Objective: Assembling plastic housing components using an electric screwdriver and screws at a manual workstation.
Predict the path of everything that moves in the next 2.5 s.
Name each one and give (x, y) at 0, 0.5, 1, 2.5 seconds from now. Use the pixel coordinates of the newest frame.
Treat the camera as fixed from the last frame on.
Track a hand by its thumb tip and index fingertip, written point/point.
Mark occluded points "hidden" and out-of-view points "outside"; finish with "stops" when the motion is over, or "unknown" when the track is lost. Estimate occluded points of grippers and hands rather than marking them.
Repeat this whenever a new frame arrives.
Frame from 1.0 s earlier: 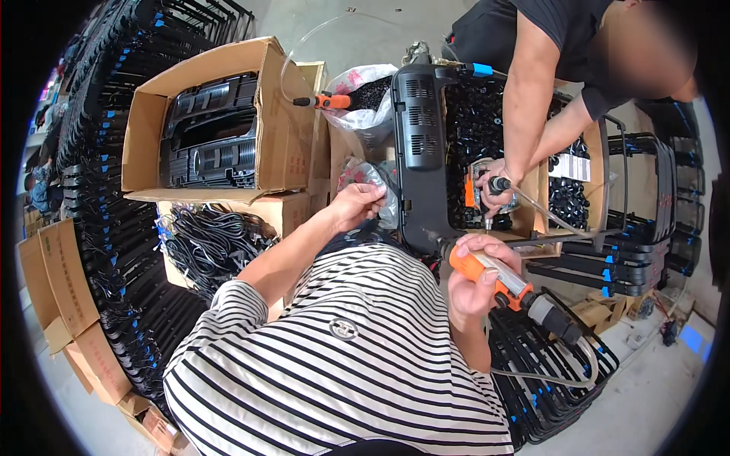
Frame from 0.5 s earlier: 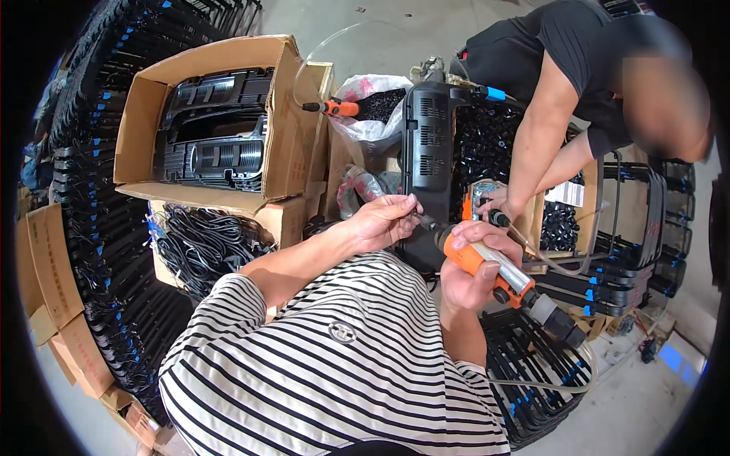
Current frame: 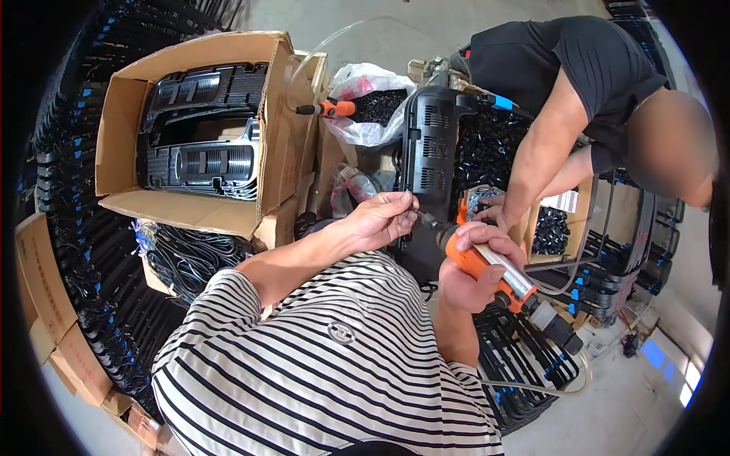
orange and silver power screwdriver: (502, 275) (476, 209) (475, 148) (483, 339)
small screw: (414, 210) (405, 179) hidden hidden
left hand: (407, 193)/(413, 205) (399, 167)/(412, 180) (391, 171)/(395, 173) (477, 149)/(485, 146)
right hand: (501, 273)/(499, 239) (466, 194)/(468, 177) (457, 124)/(457, 123) (471, 319)/(478, 318)

